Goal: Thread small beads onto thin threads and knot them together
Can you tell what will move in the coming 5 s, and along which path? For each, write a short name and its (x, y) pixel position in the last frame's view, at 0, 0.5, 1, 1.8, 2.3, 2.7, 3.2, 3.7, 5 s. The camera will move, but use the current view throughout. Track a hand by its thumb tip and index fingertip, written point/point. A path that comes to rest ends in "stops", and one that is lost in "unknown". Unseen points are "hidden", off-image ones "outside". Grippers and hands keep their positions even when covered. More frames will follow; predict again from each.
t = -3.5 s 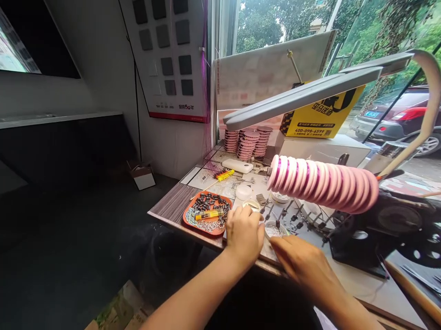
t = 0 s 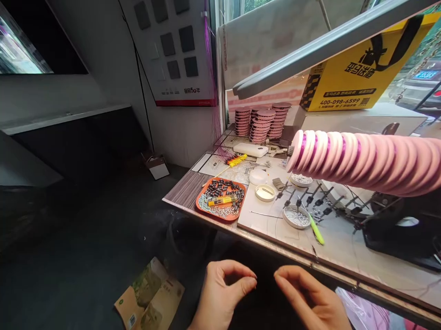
thin thread with small beads: (257, 280) (260, 283) (264, 288) (261, 288) (262, 289) (260, 289) (267, 280) (263, 282) (253, 274)
left hand: (257, 277)/(254, 275) (258, 283)/(261, 290) (260, 288)/(265, 295) (256, 287)/(263, 298) (255, 287)/(261, 298) (253, 288)/(261, 300) (268, 295)/(272, 281) (256, 281)/(256, 292) (252, 264)/(251, 273)
right hand: (278, 277)/(275, 283) (261, 289)/(257, 290) (270, 292)/(266, 298) (268, 291)/(263, 297) (269, 290)/(267, 295) unknown

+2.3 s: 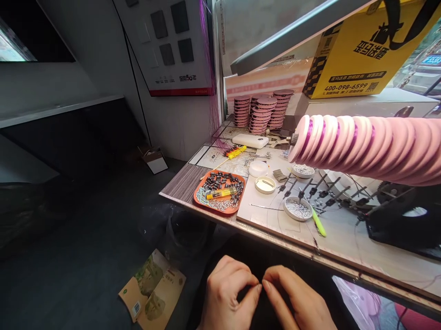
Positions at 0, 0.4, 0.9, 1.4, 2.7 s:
thin thread with small beads: (261, 283) (259, 284) (266, 274) (262, 277) (251, 269)
left hand: (254, 282)/(260, 293) (252, 283)/(259, 295) (267, 289)/(271, 276) (255, 276)/(255, 286) (251, 260)/(249, 267)

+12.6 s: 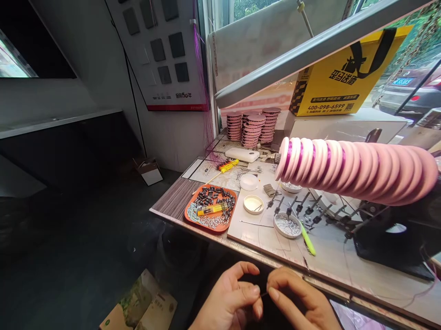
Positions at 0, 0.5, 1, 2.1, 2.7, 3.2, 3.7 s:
thin thread with small beads: (264, 293) (268, 311) (265, 319) (205, 300) (223, 320) (230, 315) (230, 317)
left hand: (261, 288)/(257, 275) (277, 325)/(267, 293) (266, 321)/(264, 315) (207, 299)/(205, 300) (224, 315)/(226, 320) (229, 313)/(230, 318) (229, 317)/(231, 325)

